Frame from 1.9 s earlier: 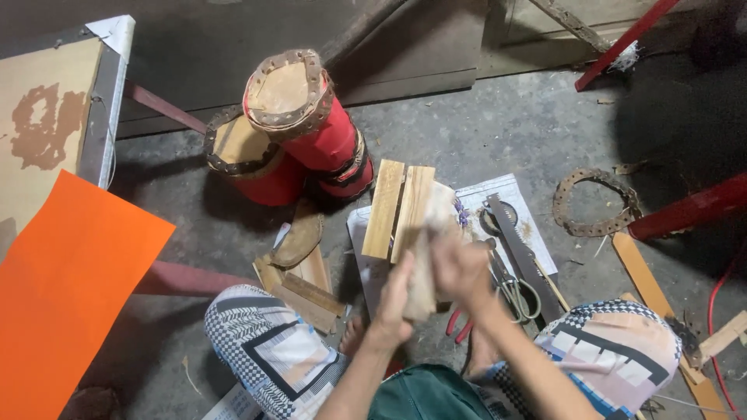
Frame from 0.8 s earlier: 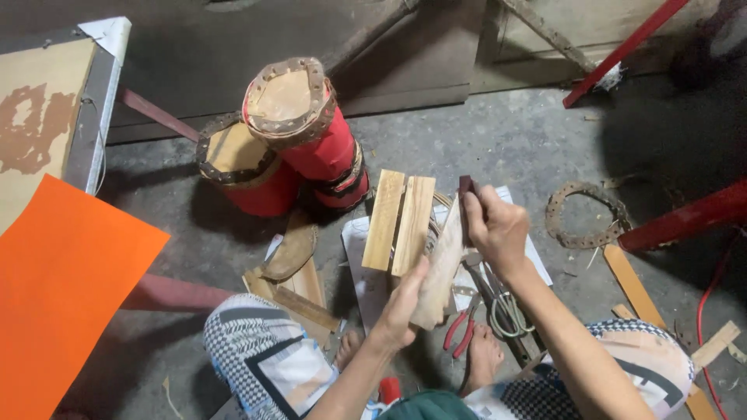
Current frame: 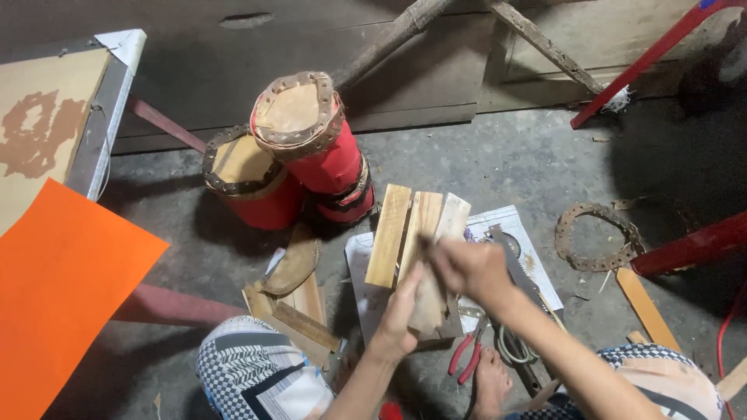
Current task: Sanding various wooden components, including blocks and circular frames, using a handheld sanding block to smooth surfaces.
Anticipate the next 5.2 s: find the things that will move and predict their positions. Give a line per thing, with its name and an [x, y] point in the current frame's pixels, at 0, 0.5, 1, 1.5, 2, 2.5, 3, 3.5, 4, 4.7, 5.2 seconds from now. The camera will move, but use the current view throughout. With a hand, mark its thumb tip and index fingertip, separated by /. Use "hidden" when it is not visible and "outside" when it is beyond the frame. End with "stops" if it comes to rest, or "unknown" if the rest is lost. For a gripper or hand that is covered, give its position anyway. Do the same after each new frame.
pale weathered wooden slat: [439, 264] [454, 273] [443, 269] [467, 286] [440, 273] [456, 282] [443, 278] [405, 266] [402, 270] [405, 270] [417, 260]
folded maroon sandpaper: [433, 254] [476, 200] [433, 246] [498, 205] [434, 267] [476, 213] [533, 207] [444, 302] [461, 281] [475, 279] [494, 256]
left hand: [423, 265]/[448, 264] [430, 273]/[455, 274] [427, 270]/[454, 272] [443, 281]/[458, 278] [426, 270]/[454, 268] [434, 279]/[456, 277] [420, 282]/[451, 271] [417, 276]/[413, 260] [358, 266]/[360, 261] [353, 267]/[346, 255] [360, 267]/[351, 266]
right hand: [442, 242]/[437, 249] [472, 200]/[473, 219] [443, 234]/[443, 245] [489, 208]/[497, 231] [444, 255]/[439, 254] [474, 214]/[474, 225] [532, 188]/[542, 213] [438, 301]/[431, 310] [455, 281]/[459, 291] [468, 274]/[458, 277] [494, 242]/[490, 255]

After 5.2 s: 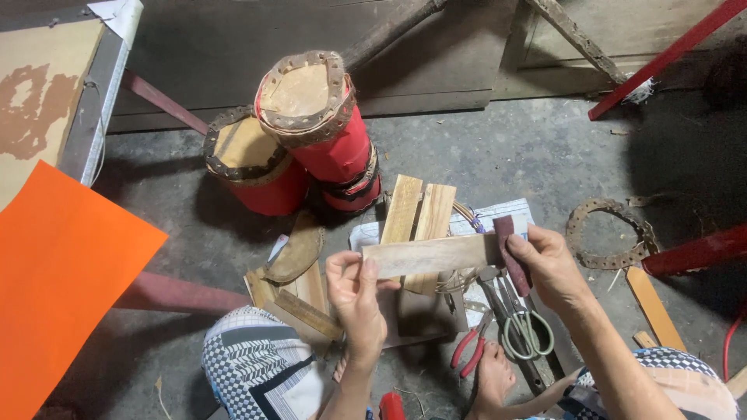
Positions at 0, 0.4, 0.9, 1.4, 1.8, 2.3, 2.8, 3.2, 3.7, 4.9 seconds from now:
pale weathered wooden slat: [430, 255] [469, 312] [451, 284] [467, 301] [457, 291] [406, 263] [440, 276] [455, 285] [461, 288] [472, 302]
folded maroon sandpaper: [510, 253] [512, 258] [465, 274] [504, 219] [470, 253] [566, 217] [558, 220] [507, 228] [500, 239] [499, 245]
left hand: [369, 261]/[360, 259] [458, 301]/[476, 273] [438, 281]/[436, 257] [449, 290]/[450, 266] [448, 284]/[458, 269] [384, 263]/[428, 276] [422, 273]/[458, 284] [441, 280]/[468, 285] [454, 287]/[470, 270] [464, 296]/[481, 287]
right hand: [512, 239]/[505, 252] [511, 246]/[501, 253] [477, 263]/[475, 271] [499, 219]/[491, 222] [488, 236]/[484, 242] [567, 203]/[558, 219] [563, 203]/[549, 204] [504, 229]/[512, 234] [491, 237]/[487, 229] [502, 247]/[504, 256]

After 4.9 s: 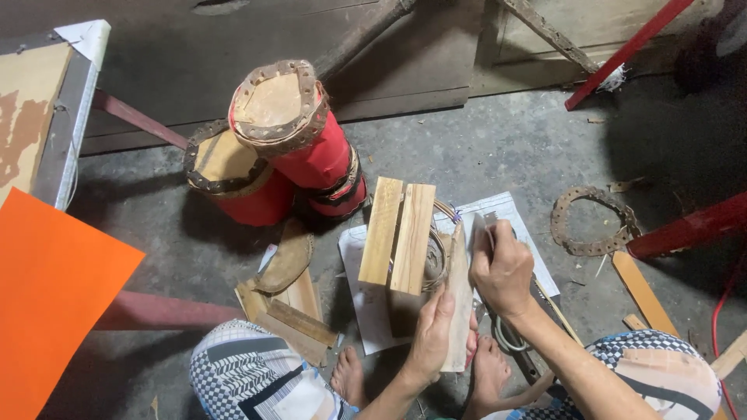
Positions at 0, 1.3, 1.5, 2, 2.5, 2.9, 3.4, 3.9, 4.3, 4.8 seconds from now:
pale weathered wooden slat: [458, 297] [446, 290] [450, 291] [457, 300] [450, 293] [454, 289] [528, 280] [507, 277] [507, 269] [504, 284]
folded maroon sandpaper: [481, 239] [451, 253] [453, 249] [473, 228] [450, 246] [490, 251] [575, 235] [551, 234] [546, 226] [541, 239]
white tape roll ring: hidden hidden hidden hidden hidden hidden hidden hidden outside [189, 419]
left hand: [449, 292]/[466, 282] [443, 286]/[458, 293] [446, 286]/[460, 293] [448, 293]/[460, 273] [447, 288]/[463, 295] [444, 292]/[463, 288] [136, 418]/[150, 395] [480, 326]/[496, 326] [433, 333]/[442, 333] [212, 399]/[207, 380]
right hand: [484, 241]/[486, 250] [458, 243]/[463, 254] [463, 243]/[469, 256] [475, 224]/[473, 238] [468, 239]/[464, 245] [482, 227]/[462, 220] [557, 211]/[540, 219] [552, 264]/[511, 228] [526, 207]/[518, 213] [530, 228]/[525, 222]

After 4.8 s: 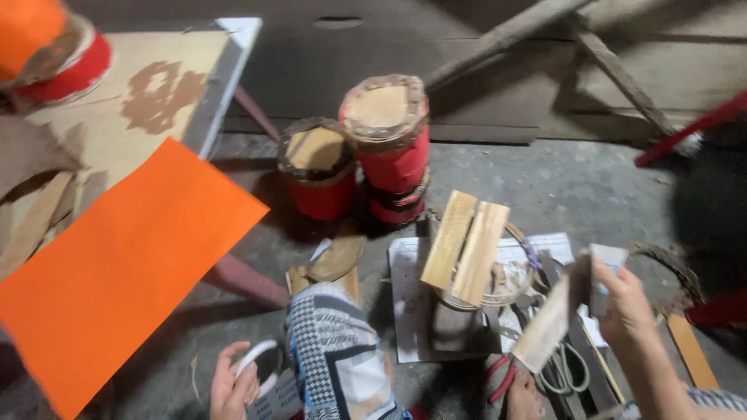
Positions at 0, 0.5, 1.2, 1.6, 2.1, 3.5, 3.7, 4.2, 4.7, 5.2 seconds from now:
pale weathered wooden slat: [553, 315] [588, 339] [587, 346] [534, 340] [512, 309] [499, 311] [489, 308] [486, 304] [499, 314] [527, 345]
folded maroon sandpaper: [599, 278] [670, 325] [647, 327] [589, 305] [584, 273] [592, 254] [592, 274] [579, 282] [510, 308] [592, 263]
white tape roll ring: [258, 367] [539, 321] outside outside outside hidden hidden hidden hidden hidden
left hand: [254, 366]/[250, 348] [536, 326]/[540, 315] [610, 341]/[608, 313] [501, 314]/[517, 317] [502, 311]/[518, 298] [498, 316]/[508, 308] [478, 307]/[497, 321] [483, 314]/[503, 315] [497, 318]/[481, 290] [522, 345]/[515, 309]
right hand: [589, 264]/[583, 258] [666, 301]/[647, 306] [649, 306]/[623, 308] [588, 288]/[574, 295] [574, 256]/[553, 254] [593, 234]/[594, 249] [578, 252]/[579, 254] [567, 258]/[567, 263] [526, 287]/[525, 293] [600, 241]/[594, 259]

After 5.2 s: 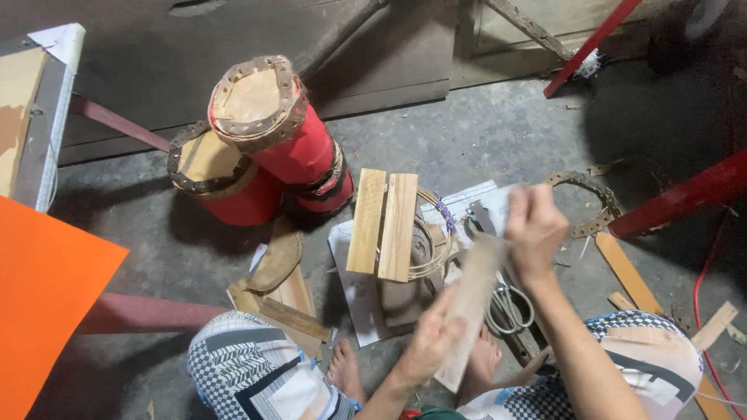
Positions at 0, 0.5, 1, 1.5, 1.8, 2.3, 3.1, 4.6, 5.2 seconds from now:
pale weathered wooden slat: [470, 312] [429, 283] [432, 289] [454, 301] [459, 304] [451, 301] [443, 294] [439, 296] [431, 291]
folded maroon sandpaper: [517, 216] [519, 237] [490, 243] [461, 249] [468, 238] [457, 238] [439, 265] [498, 235] [486, 240]
left hand: [464, 315]/[456, 277] [441, 297]/[417, 251] [427, 288]/[427, 255] [438, 292]/[461, 288] [442, 291]/[465, 288] [434, 287]/[457, 282] [433, 284]/[455, 299] [419, 282]/[443, 281] [433, 289]/[426, 261]
right hand: [520, 192]/[519, 211] [512, 213]/[504, 213] [485, 221]/[488, 231] [472, 232]/[475, 250] [472, 223]/[475, 241] [467, 224]/[467, 239] [456, 241]/[456, 254] [488, 220]/[480, 217] [484, 227]/[473, 222]

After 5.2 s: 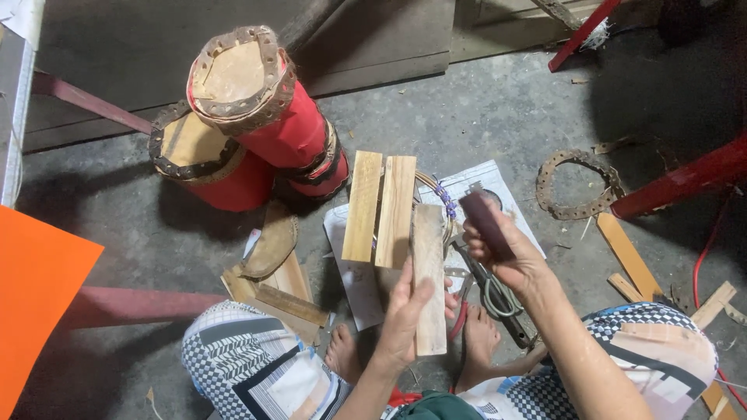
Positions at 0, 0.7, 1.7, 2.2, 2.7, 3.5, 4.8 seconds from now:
pale weathered wooden slat: [428, 280] [425, 280] [448, 288] [455, 291] [452, 290] [454, 290] [445, 280]
folded maroon sandpaper: [486, 226] [438, 274] [468, 241] [475, 248] [456, 252] [476, 222] [446, 248]
left hand: [430, 280]/[423, 248] [440, 288]/[414, 240] [441, 280]/[465, 287] [439, 283]/[471, 321] [442, 282]/[469, 328] [439, 283]/[466, 319] [432, 274]/[460, 317]
right hand: [484, 213]/[472, 207] [435, 283]/[445, 259] [471, 232]/[474, 229] [474, 229]/[488, 245] [471, 233]/[469, 255] [479, 210]/[473, 235] [460, 216]/[461, 238]

